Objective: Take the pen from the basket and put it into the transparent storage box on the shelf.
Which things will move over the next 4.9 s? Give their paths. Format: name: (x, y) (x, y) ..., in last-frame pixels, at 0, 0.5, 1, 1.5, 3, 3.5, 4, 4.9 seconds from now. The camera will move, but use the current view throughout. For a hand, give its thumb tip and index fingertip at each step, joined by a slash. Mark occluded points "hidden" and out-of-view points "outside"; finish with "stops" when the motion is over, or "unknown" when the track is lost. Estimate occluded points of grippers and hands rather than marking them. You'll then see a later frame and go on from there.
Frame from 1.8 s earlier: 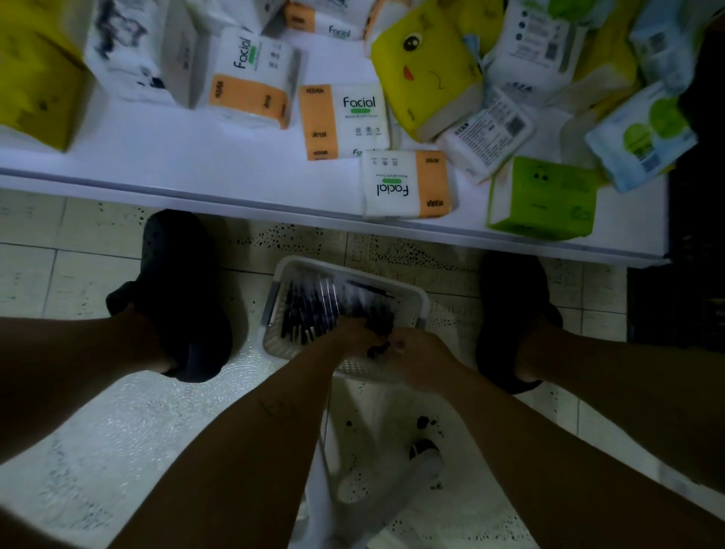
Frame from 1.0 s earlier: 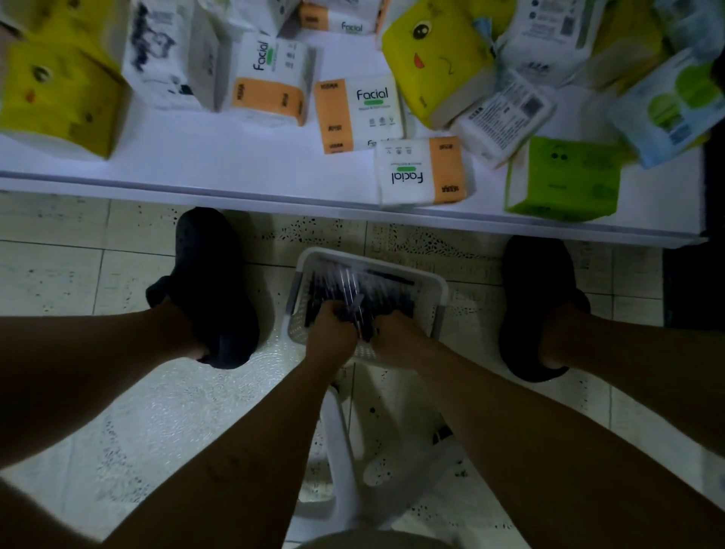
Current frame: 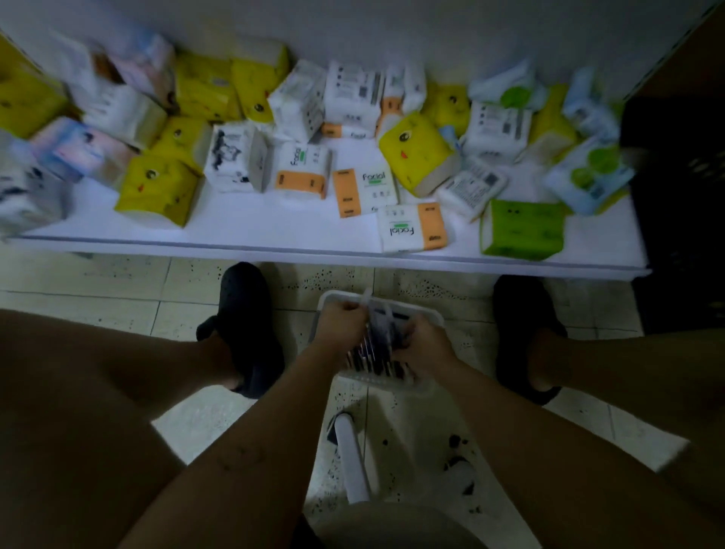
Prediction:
black pen with clear cap: (360, 318) (355, 302) outside hidden hidden hidden hidden hidden
black pen with clear cap: (392, 335) (426, 288) outside hidden hidden hidden hidden hidden
left hand: (366, 307)/(375, 316) (382, 224)/(386, 240) outside unknown
right hand: (394, 354)/(398, 341) (418, 257)/(422, 277) unknown

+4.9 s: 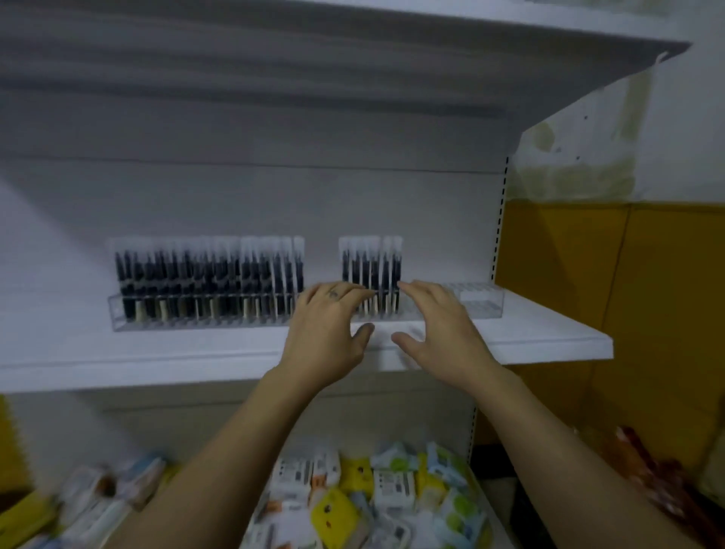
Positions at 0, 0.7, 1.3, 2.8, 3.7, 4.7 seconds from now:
left hand: (373, 322)/(373, 288) outside/(331, 535) outside outside outside outside
right hand: (392, 330)/(399, 276) outside/(358, 533) outside outside outside outside

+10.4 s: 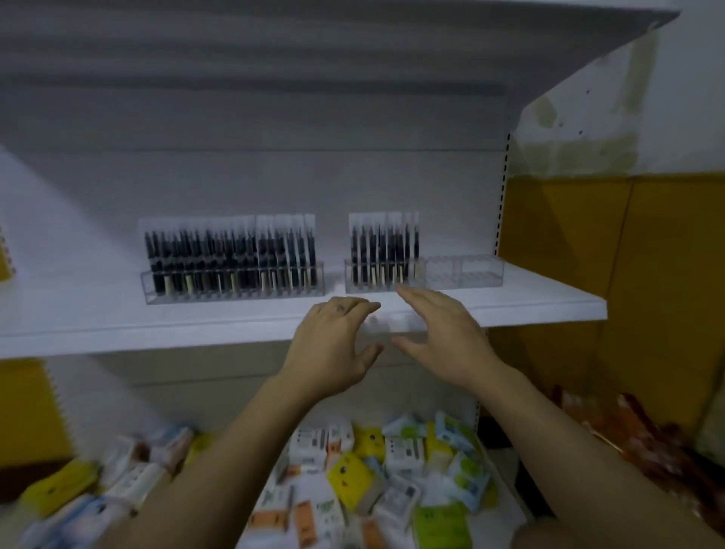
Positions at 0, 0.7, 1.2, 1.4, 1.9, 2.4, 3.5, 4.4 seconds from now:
left hand: (384, 341)/(377, 298) (364, 520)/(354, 468) outside outside outside outside outside outside
right hand: (389, 335)/(397, 279) (381, 535)/(388, 473) outside outside outside outside outside outside

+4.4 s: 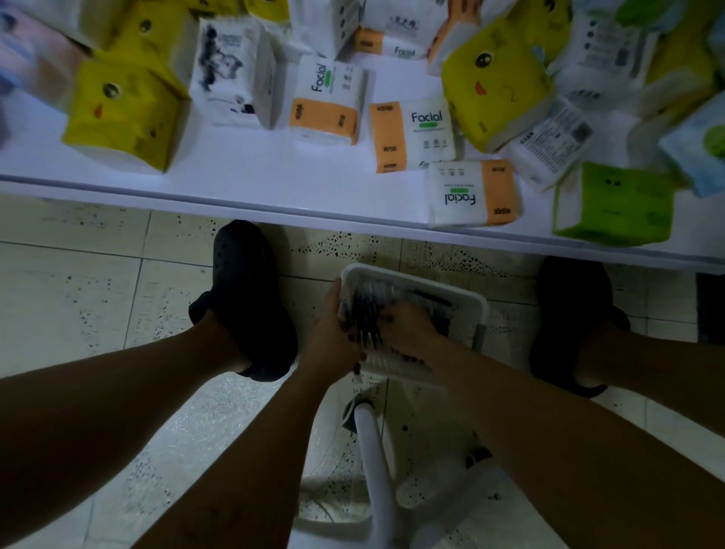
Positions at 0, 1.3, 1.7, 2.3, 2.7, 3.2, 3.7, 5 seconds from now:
left hand: (370, 342)/(355, 275) outside unknown
right hand: (380, 325)/(382, 339) outside unknown

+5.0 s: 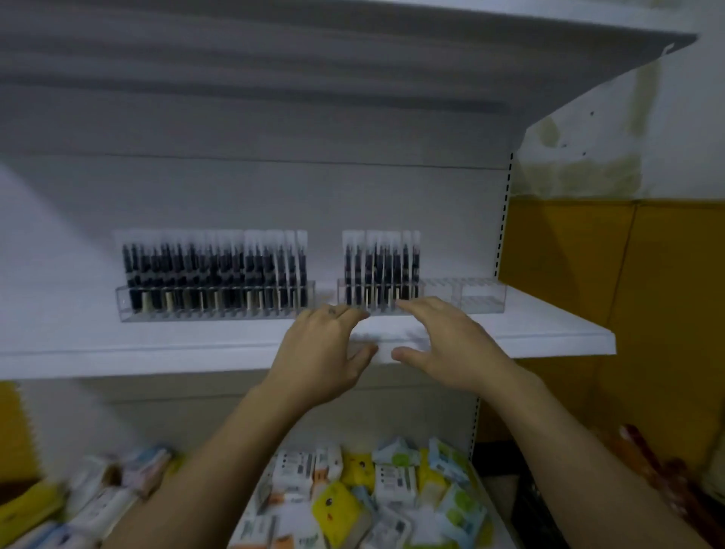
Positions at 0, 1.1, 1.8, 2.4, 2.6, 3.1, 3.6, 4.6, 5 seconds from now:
left hand: (377, 340)/(369, 306) outside outside outside outside outside outside outside outside
right hand: (389, 345)/(395, 292) outside outside outside outside outside outside outside outside

